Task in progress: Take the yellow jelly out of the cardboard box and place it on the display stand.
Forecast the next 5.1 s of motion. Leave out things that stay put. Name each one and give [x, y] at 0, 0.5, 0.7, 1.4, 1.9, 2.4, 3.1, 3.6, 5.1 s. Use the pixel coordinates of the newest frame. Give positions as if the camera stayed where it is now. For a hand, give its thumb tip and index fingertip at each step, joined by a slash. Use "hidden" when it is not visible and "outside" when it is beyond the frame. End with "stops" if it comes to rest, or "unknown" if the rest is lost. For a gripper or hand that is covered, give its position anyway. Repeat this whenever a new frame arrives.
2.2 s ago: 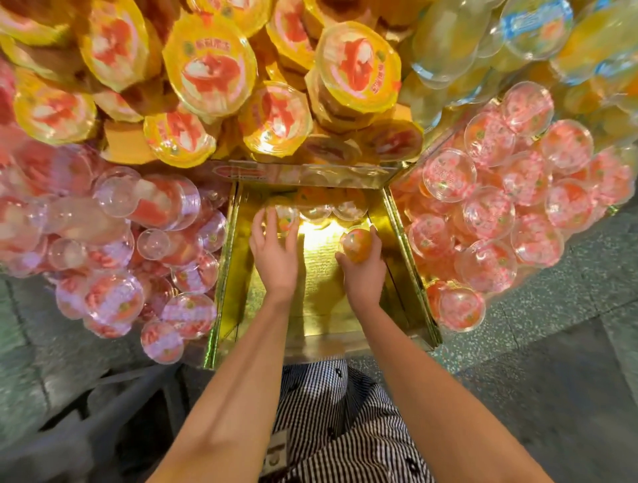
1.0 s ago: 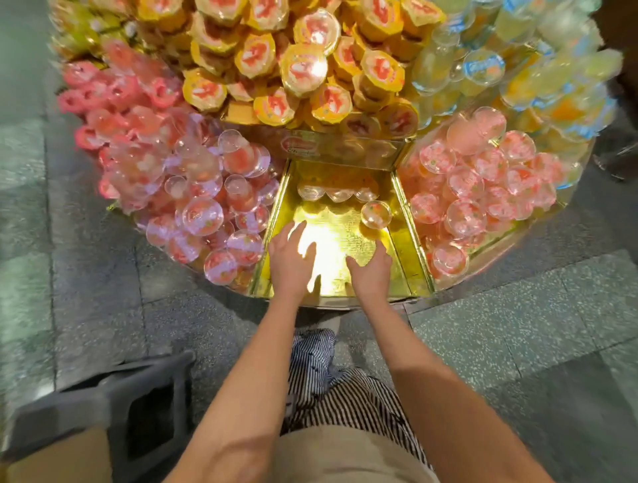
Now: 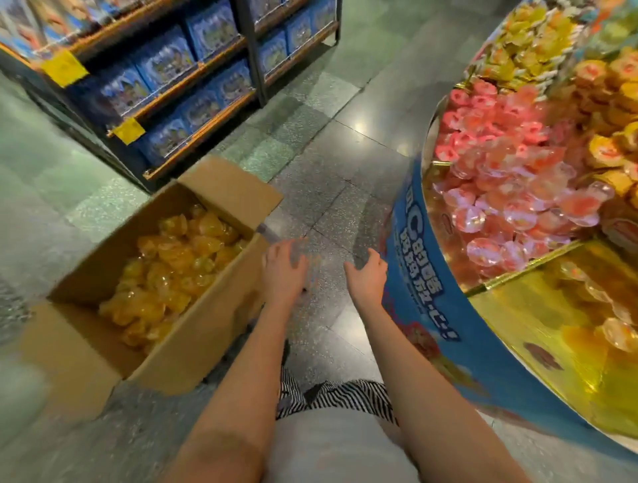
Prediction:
yellow jelly cup: hidden hidden hidden [164, 292] [164, 292] [165, 294] [122, 254] [194, 223] [583, 304]
yellow jelly cup: hidden hidden hidden [228, 235] [228, 235] [222, 232] [188, 222] [266, 229] [614, 331]
left hand: [303, 254]/[293, 239] [148, 259]/[139, 253] [138, 275]/[126, 268] [163, 284]/[146, 288] [182, 295]/[158, 306] [179, 292]/[156, 305] [138, 253]/[106, 261] [205, 227]/[186, 216] [577, 310]/[601, 287]
right hand: [346, 262]/[369, 251] [191, 241]/[215, 226] [187, 246]/[205, 228] [197, 228]/[202, 216] [204, 235]/[199, 221] [206, 231]/[204, 220] [161, 222]/[168, 209] [236, 233]/[265, 218] [609, 341]/outside

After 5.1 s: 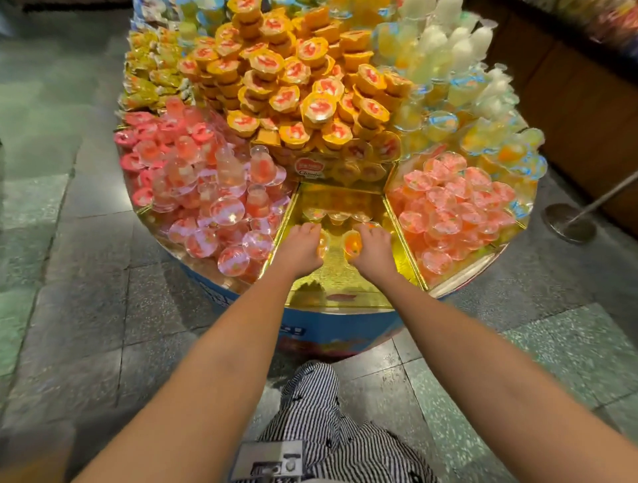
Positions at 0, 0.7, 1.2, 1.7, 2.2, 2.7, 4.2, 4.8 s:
yellow jelly cup: [318, 246] [327, 232] [326, 230] stops
yellow jelly cup: [354, 244] [344, 235] stops
left hand: [318, 254]/[318, 223] [326, 241]/[329, 220] [320, 241]/[326, 219] [315, 232]/[316, 206] [203, 259]/[186, 218] outside outside outside
right hand: [352, 257]/[355, 227] [343, 246]/[348, 228] [340, 240]/[349, 220] [337, 241]/[349, 211] [229, 259]/[250, 223] outside outside outside

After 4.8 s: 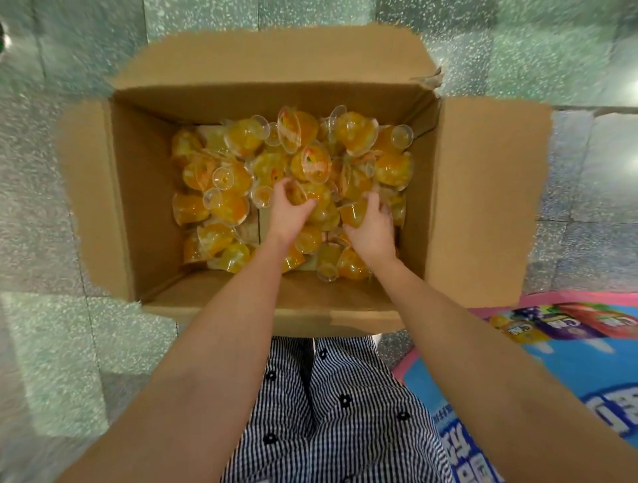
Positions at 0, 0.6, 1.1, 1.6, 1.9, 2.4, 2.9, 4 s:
yellow jelly cup: [298, 193] [293, 218] [356, 334] outside outside outside outside outside
yellow jelly cup: [353, 213] [351, 258] [402, 429] outside outside outside outside outside
left hand: [317, 199]/[293, 179] [308, 236]/[294, 197] [345, 364]/[374, 314] outside outside outside outside outside
right hand: [343, 224]/[363, 198] [329, 279]/[373, 242] [368, 415]/[430, 419] outside outside outside outside outside

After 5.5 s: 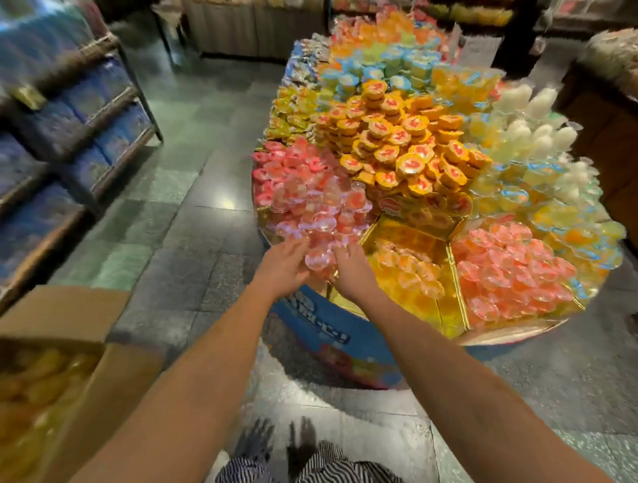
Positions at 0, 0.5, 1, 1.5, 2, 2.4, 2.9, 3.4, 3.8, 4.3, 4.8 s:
yellow jelly cup: hidden hidden hidden hidden [62, 436] [62, 436] [62, 436] [62, 436] [61, 432] [33, 439] [31, 440]
yellow jelly cup: hidden hidden hidden hidden [65, 394] [65, 394] [65, 396] [61, 393] [64, 391] [48, 382] [37, 392]
left hand: [309, 273]/[308, 246] [97, 309]/[95, 282] outside outside [52, 435]/[32, 444] [63, 430]/[45, 437] [57, 436]/[44, 447] [57, 430]/[47, 443] [63, 428]/[42, 440] [44, 430]/[24, 448] [24, 440]/outside
right hand: [329, 272]/[336, 246] [124, 305]/[137, 273] [28, 353]/[33, 330] [28, 386]/[27, 373] [67, 392]/[59, 388] [79, 395]/[67, 396] [74, 398]/[68, 395] [70, 395]/[63, 392] [72, 396]/[64, 393] [50, 389]/[48, 383] [37, 400]/[38, 389]

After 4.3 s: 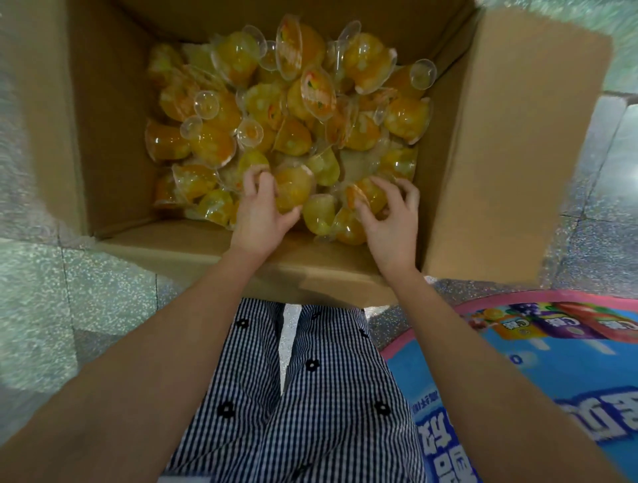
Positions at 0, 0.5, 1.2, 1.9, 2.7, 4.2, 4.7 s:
yellow jelly cup: [292, 186] [293, 176] [283, 178] [310, 309] outside outside outside
yellow jelly cup: [366, 197] [348, 201] [354, 212] outside outside outside outside
left hand: [300, 207]/[278, 196] [290, 181]/[281, 140] [293, 192]/[281, 158] [368, 422]/[340, 300] outside outside outside
right hand: [355, 200]/[368, 179] [338, 200]/[356, 182] [345, 211]/[368, 192] outside outside outside outside

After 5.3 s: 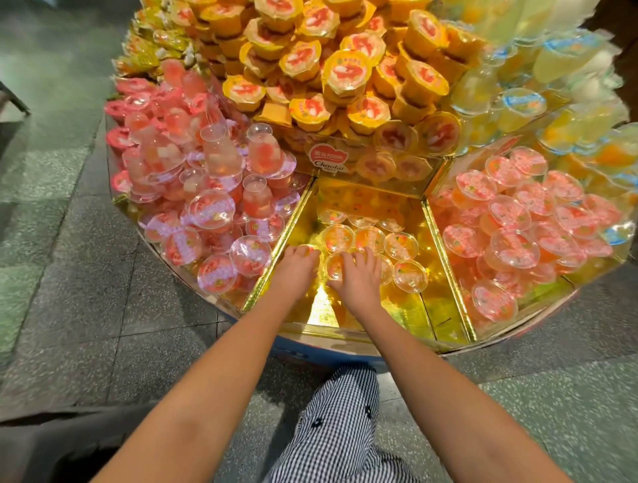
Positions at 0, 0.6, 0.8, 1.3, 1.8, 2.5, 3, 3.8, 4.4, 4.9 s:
left hand: [313, 269]/[316, 250] [309, 282]/[311, 253] [295, 301]/[298, 266] [102, 399]/[101, 341] outside outside outside outside outside outside
right hand: [327, 279]/[342, 252] [340, 286]/[360, 257] [340, 305]/[364, 273] [165, 392]/[204, 341] outside outside outside outside outside outside

